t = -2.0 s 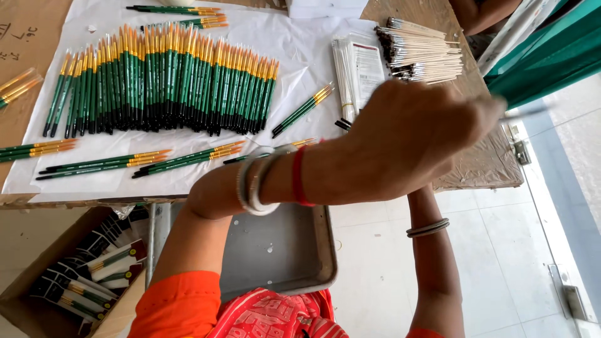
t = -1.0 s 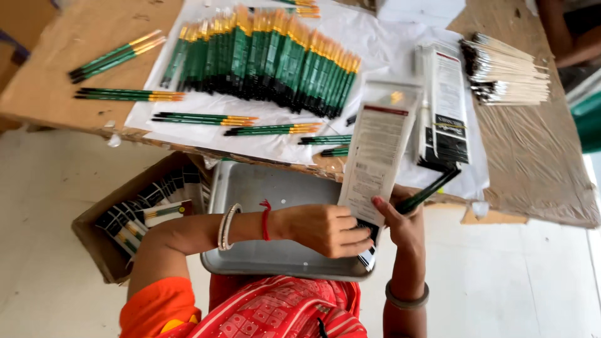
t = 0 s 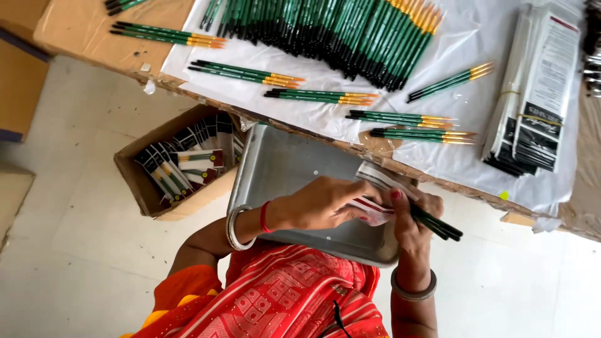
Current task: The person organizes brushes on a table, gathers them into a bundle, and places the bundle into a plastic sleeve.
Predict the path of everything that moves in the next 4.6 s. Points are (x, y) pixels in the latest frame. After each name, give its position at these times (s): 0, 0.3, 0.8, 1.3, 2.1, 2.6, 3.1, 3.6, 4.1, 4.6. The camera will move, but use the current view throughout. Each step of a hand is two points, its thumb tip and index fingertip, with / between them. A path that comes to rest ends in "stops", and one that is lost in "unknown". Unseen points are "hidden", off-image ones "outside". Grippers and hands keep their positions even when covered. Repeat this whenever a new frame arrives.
bundle of green paintbrushes: (430, 221) (482, 218) (441, 163) (390, 175) hidden hidden hidden hidden hidden hidden
bundle of green paintbrushes: (421, 135) (421, 135) (421, 135) (421, 135) (421, 135) (421, 135) (429, 134) (515, 136) (530, 163) (405, 166)
printed plastic brush sleeve: (377, 197) (375, 180) (373, 156) (383, 162) (319, 223) stops
printed plastic brush sleeve: hidden hidden hidden hidden (355, 166) (349, 196) (348, 194) (366, 170) (388, 155) (387, 152)
left hand: (368, 220)/(379, 198) (346, 198)/(372, 182) (367, 187)/(363, 175) (372, 182)/(363, 177) (348, 183)/(369, 167) (338, 220)/(348, 213) (340, 215)/(349, 208) (354, 199)/(362, 186) (380, 180)/(375, 167) (380, 175)/(368, 164)
right hand: (395, 188)/(390, 183) (442, 196)/(417, 181) (509, 124)/(473, 128) (359, 193)/(372, 170) (402, 180)/(381, 166) (419, 148)/(414, 135) (412, 138)/(407, 132) (474, 143)/(477, 135) (437, 154)/(457, 129) (444, 201)/(464, 186)

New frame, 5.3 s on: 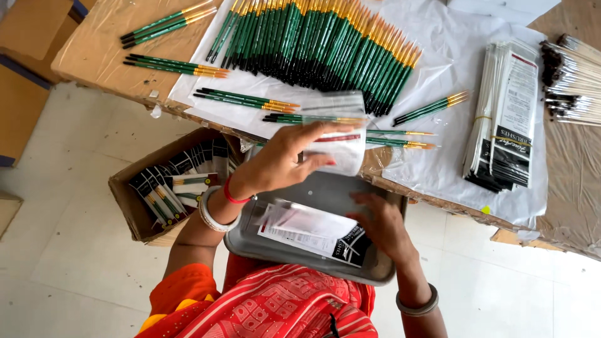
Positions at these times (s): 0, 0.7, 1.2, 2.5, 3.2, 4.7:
bundle of green paintbrushes: (390, 139) (375, 126) (463, 144) (365, 159) hidden hidden
bundle of green paintbrushes: (431, 108) (431, 108) (431, 108) (431, 108) (431, 108) (449, 88)
printed plastic brush sleeve: (333, 136) (344, 206) (343, 189) (363, 150) (385, 165) (312, 230)
printed plastic brush sleeve: hidden hidden hidden hidden (335, 147) (340, 197)
left hand: (336, 163)/(355, 125) (334, 234)/(338, 229) (333, 212)/(338, 209) (354, 169)/(345, 159) (312, 120)/(321, 93) (339, 211)/(339, 203)
right hand: (346, 226)/(348, 208) (378, 136)/(376, 115) (433, 147)/(431, 143) (413, 186)/(418, 168) (364, 204)/(363, 196) (447, 93)/(435, 86)

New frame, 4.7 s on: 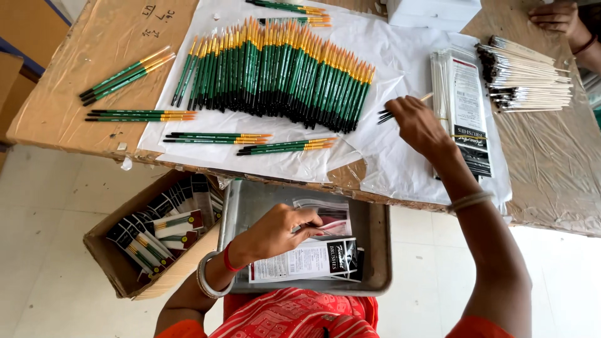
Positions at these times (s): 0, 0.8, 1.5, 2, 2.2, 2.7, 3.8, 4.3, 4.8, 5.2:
bundle of green paintbrushes: (404, 108) (398, 162) (323, 187) hidden hidden hidden hidden hidden hidden hidden
printed plastic brush sleeve: (324, 219) (328, 186) (336, 182) (304, 245) (306, 236) stops
printed plastic brush sleeve: hidden hidden hidden hidden (463, 106) (463, 106) (463, 106) (457, 103) (538, 147) (497, 101)
left hand: (321, 235)/(320, 227) (315, 202)/(311, 199) (318, 198)/(310, 195) (319, 180)/(317, 171) (384, 180)/(390, 172) (443, 148)/(441, 153) (434, 147)/(434, 146) (443, 137)/(443, 144) (479, 171)/(485, 157) (475, 106)/(500, 75)
right hand: (405, 111)/(393, 106) (362, 167)/(365, 166) (365, 214)/(354, 190) (315, 234)/(316, 209) (365, 215)/(366, 207) (463, 208)/(467, 203) (473, 180)/(483, 169) (447, 164)/(444, 157) (454, 160)/(452, 148) (442, 201)/(426, 172)

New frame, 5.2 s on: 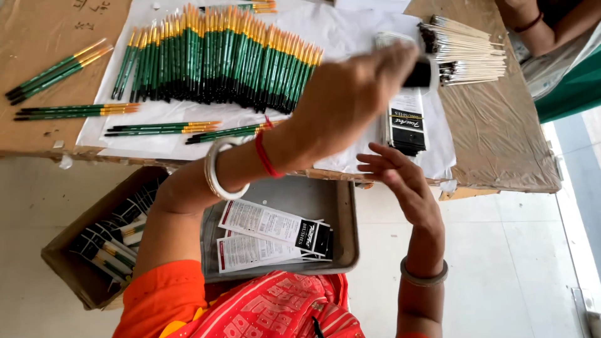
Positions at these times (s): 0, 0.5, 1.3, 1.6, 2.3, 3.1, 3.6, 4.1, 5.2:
bundle of green paintbrushes: (232, 132) (232, 132) (232, 132) (235, 124) (307, 110) (289, 135) (276, 154) hidden hidden
printed plastic brush sleeve: (406, 64) (339, 154) (268, 219) (275, 223) (259, 181) (259, 145) (276, 152) (279, 159) (229, 225)
left hand: (396, 74)/(410, 42) (305, 262)/(330, 229) (277, 232)/(279, 217) (273, 238)/(282, 228) (260, 196)/(264, 190) (273, 166)/(270, 153) (270, 170)/(262, 164) (271, 176)/(262, 170) (250, 172)/(248, 147)
right hand: (387, 171)/(372, 146) (348, 171)/(347, 153) (291, 187)/(290, 202) (243, 130)/(239, 115) (291, 124)/(289, 120) (270, 158)/(257, 140) (300, 181)/(322, 141) (291, 189)/(305, 154) (262, 135)/(264, 153)

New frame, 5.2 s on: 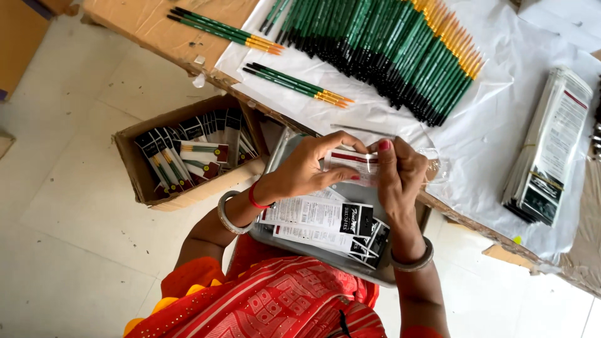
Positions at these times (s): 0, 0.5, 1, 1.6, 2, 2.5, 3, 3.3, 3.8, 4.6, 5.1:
bundle of green paintbrushes: (298, 84) (276, 70) (447, 118) (435, 124) (376, 139) hidden hidden hidden hidden hidden hidden
bundle of green paintbrushes: (225, 31) (225, 31) (225, 31) (225, 31) (225, 31) (225, 31) (225, 31) (225, 31) (225, 31) (261, 37) (529, 192)
printed plastic brush sleeve: (357, 161) (349, 193) (348, 187) (366, 159) (377, 135) (378, 149) (399, 160) (346, 224) stops
printed plastic brush sleeve: hidden hidden hidden hidden hidden hidden (344, 106) (348, 137) (327, 174) (314, 178) (370, 182)
left hand: (356, 174)/(365, 147) (332, 225)/(339, 219) (325, 213)/(335, 208) (350, 161)/(365, 155) (360, 157)/(367, 145) (359, 167)/(352, 159) (327, 154)/(346, 141) (346, 161)/(367, 149) (326, 204)/(331, 193) (311, 209)/(316, 201) (347, 194)/(363, 182)
right hand: (386, 141)/(373, 156) (286, 85)/(291, 68) (437, 119)/(440, 109) (402, 143)/(416, 123) (394, 156)/(402, 137) (429, 180)/(447, 159) (383, 194)/(385, 176) (363, 184)/(374, 154) (360, 143)/(349, 157) (294, 70)/(278, 50) (442, 183)/(452, 176)

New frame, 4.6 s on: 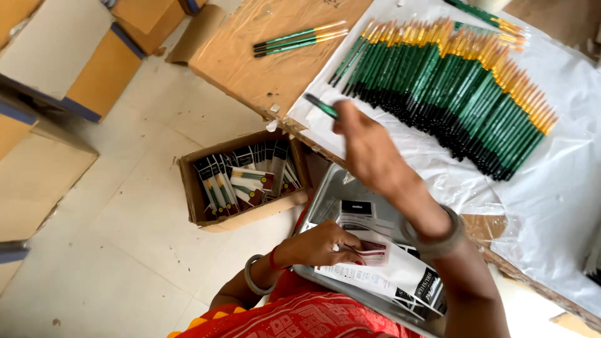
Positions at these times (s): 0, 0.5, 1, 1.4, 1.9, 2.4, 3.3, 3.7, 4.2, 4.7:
bundle of green paintbrushes: (331, 112) outside (536, 296) hidden hidden hidden hidden hidden hidden hidden
bundle of green paintbrushes: (299, 39) (299, 39) (299, 39) (299, 39) (299, 39) (299, 39) (299, 39) (299, 39) (282, 48) (433, 126)
printed plastic brush sleeve: (364, 235) (427, 249) (451, 254) (449, 256) (459, 262) (422, 280) (358, 313) stops
printed plastic brush sleeve: hidden hidden hidden hidden hidden hidden (377, 236) (343, 184) (326, 169) (320, 165)
left hand: (359, 265)/(363, 256) (399, 255)/(417, 246) (427, 256)/(430, 243) (431, 255)/(439, 242) (435, 263)/(430, 251) (412, 273)/(441, 229) (381, 243)/(396, 218) (337, 178)/(337, 172) (327, 155)/(326, 148) (319, 151)/(318, 146)
right hand: (352, 132)/(339, 115) (514, 267)/(527, 262) (484, 236)/(516, 216) (441, 261)/(447, 240) (484, 274)/(519, 256) (436, 282)/(444, 258) (407, 214)/(398, 215) (367, 115)/(357, 110) (281, 52)/(276, 44) (430, 132)/(417, 115)

